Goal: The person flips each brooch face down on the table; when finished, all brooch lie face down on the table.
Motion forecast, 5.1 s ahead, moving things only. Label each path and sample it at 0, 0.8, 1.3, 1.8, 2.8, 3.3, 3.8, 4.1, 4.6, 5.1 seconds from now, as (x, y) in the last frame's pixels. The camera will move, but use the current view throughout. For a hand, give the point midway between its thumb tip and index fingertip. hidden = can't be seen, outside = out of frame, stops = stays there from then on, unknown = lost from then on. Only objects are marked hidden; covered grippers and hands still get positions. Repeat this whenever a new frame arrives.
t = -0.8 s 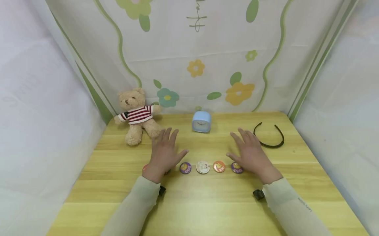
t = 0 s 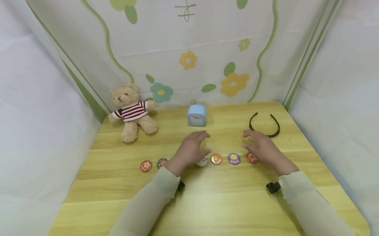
left hand: (211, 144) (239, 154) (249, 162) (250, 163) (252, 153) (253, 157) (256, 159) (256, 159) (253, 154) (232, 159)
right hand: (244, 142) (256, 154) (256, 161) (256, 162) (258, 154) (258, 157) (261, 157) stops

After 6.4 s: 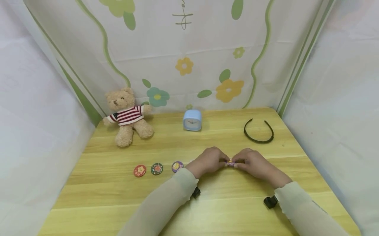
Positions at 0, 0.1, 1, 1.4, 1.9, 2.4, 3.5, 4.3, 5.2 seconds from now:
orange round brooch: hidden hidden hidden hidden hidden (211, 163) (216, 164) stops
left hand: (230, 164) (230, 163) (231, 161) (231, 165) (223, 162) (212, 167) (215, 166) (216, 160) (217, 164)
right hand: (233, 165) (234, 164) (237, 162) (237, 164) (237, 166) (237, 166) (220, 167) (222, 161) (222, 164)

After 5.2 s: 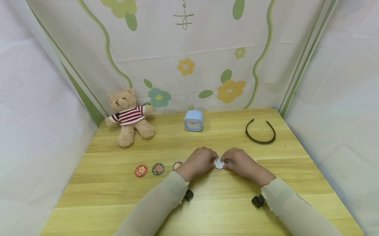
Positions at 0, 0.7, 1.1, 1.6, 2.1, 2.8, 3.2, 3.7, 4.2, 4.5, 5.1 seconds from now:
left hand: (218, 165) (200, 166) (196, 169) (196, 168) (195, 168) (196, 161) (196, 161) (197, 164) (194, 164) (181, 166) (178, 169)
right hand: (223, 165) (223, 166) (223, 166) (218, 166) (204, 169) (203, 162) (204, 162) (204, 165) (204, 167) (204, 167) (201, 164)

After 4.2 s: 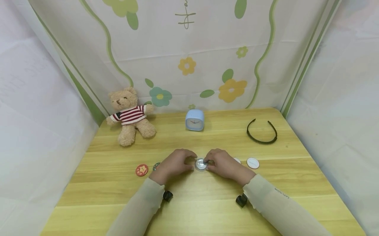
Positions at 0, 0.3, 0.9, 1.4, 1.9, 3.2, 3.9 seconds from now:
left hand: (195, 164) (182, 166) (178, 168) (180, 169) (179, 168) (181, 167) (161, 166)
right hand: (205, 167) (205, 167) (202, 164) (185, 171) (183, 169) (185, 167) (186, 167)

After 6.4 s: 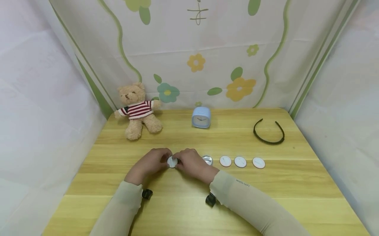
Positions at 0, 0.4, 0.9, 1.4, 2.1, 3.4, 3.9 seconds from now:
red flower brooch: (147, 164) (147, 164) (147, 164) (151, 164) (155, 166) stops
left hand: (171, 162) (170, 164) (151, 161) (149, 165) stops
right hand: (173, 163) (174, 166) (174, 166) (172, 165) (155, 167) stops

